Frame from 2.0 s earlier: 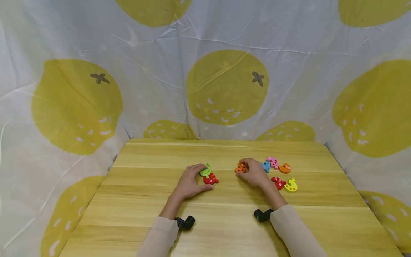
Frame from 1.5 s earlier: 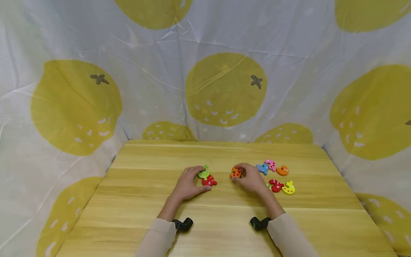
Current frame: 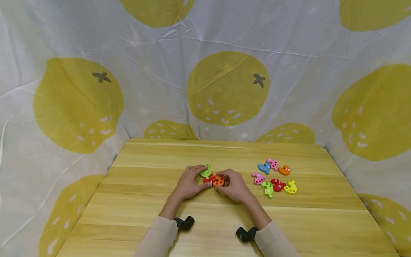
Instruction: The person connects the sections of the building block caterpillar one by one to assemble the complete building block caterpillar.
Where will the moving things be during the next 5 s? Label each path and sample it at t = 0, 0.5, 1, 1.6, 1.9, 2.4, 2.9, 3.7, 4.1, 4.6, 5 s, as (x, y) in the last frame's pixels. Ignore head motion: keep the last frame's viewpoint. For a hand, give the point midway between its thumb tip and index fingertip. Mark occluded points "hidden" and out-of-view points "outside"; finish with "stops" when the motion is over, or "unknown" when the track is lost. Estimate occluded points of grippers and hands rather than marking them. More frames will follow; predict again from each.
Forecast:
pink caterpillar block: (259, 178) (259, 178) (259, 178) (259, 178) (258, 179) (254, 177) (234, 174) (219, 177) stops
right hand: (212, 182) (213, 183) (216, 179) (249, 175) (252, 179) (248, 177) (228, 176) (213, 178) (212, 179) (214, 179) (225, 177)

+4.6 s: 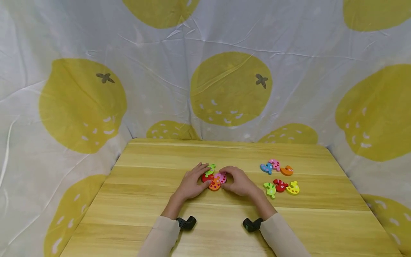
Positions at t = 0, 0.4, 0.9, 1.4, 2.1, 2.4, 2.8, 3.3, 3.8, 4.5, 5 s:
green caterpillar body block: (270, 189) (270, 189) (271, 189) (271, 188) (264, 181) (254, 176) (239, 172) (229, 171) stops
right hand: (217, 179) (228, 177) (247, 180) (264, 188) (258, 183) (248, 178) (234, 174) (223, 173) (222, 175) (226, 175) (240, 171)

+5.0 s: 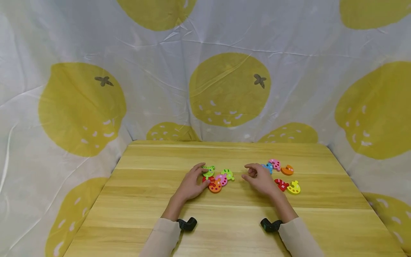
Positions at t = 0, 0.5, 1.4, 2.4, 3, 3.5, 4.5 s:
blue caterpillar block: (268, 168) (266, 168) (258, 172) (239, 174) (234, 178) stops
right hand: (240, 172) (263, 168) (253, 173) (233, 175) (227, 178) (227, 181) (263, 180)

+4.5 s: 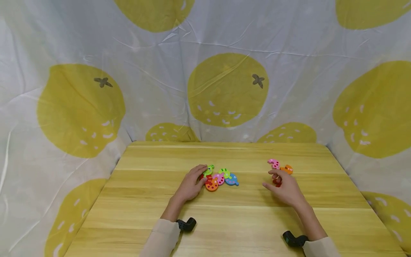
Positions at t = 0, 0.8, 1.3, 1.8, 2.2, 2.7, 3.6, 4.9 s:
yellow caterpillar block: hidden (293, 187) (296, 184) (280, 176) (263, 175) (246, 177) (238, 184) (237, 184)
right hand: (262, 180) (290, 188) (292, 185) (276, 176) (258, 176) (241, 178) (234, 186) (271, 182)

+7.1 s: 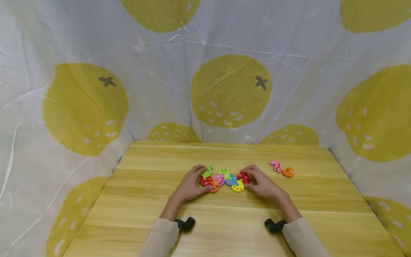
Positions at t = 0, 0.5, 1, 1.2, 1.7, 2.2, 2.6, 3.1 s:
right hand: (239, 179) (239, 181) (238, 181) (240, 180) (252, 173) (270, 167) (275, 166) (269, 167)

